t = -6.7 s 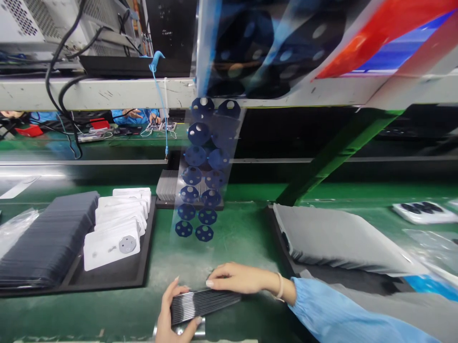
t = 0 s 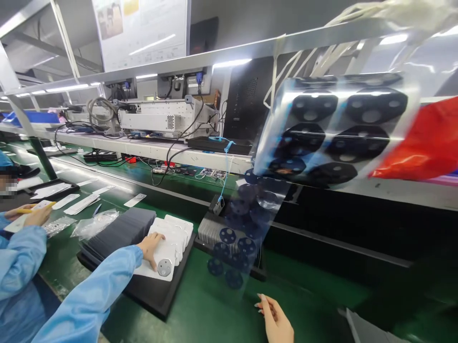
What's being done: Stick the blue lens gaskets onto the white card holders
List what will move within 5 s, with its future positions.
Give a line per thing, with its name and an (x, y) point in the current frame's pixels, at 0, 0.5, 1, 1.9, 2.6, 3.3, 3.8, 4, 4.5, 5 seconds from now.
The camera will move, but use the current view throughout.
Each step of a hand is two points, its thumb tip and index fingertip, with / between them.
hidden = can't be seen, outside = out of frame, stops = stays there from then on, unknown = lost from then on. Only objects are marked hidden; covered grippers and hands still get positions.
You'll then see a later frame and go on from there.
stack of white covers without gaskets: (157, 260) (159, 260) (160, 264) (160, 265) (158, 271) (154, 274) (152, 279) (152, 279) (150, 281) (147, 284)
left hand: (155, 271)/(164, 241) (157, 271)/(166, 246) (162, 273)/(168, 256) (156, 278)/(167, 262) (161, 284)/(171, 267) (155, 287)/(162, 275) (155, 295)/(167, 275) (158, 294)/(167, 271) (153, 296)/(159, 278) (147, 296)/(159, 284)
right hand: (262, 296)/(259, 299) (260, 295)/(256, 298) (259, 295)/(254, 297) (257, 296)/(253, 298) (256, 297)/(253, 299) stops

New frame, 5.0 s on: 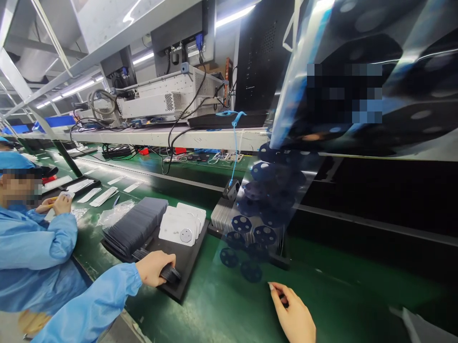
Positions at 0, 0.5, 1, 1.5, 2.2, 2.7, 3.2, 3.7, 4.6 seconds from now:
stack of white covers without gaskets: (160, 270) (157, 270) (156, 270) (159, 272) (159, 275) (164, 261) (194, 301) (270, 327) (303, 317)
left hand: (162, 281)/(172, 271) (150, 275)/(161, 255) (152, 270)/(147, 245) (149, 271)/(156, 254) (159, 290)/(175, 273) (166, 267)/(168, 256) (195, 275)/(198, 275) (262, 302)/(252, 284) (231, 258)/(227, 265)
right hand: (272, 286)/(270, 289) (272, 286)/(270, 289) (272, 287)/(270, 289) (272, 287)/(269, 289) (272, 287)/(269, 289) (273, 287)/(269, 288) (301, 305)/(289, 287) (282, 318)/(270, 301) (300, 285)/(300, 288)

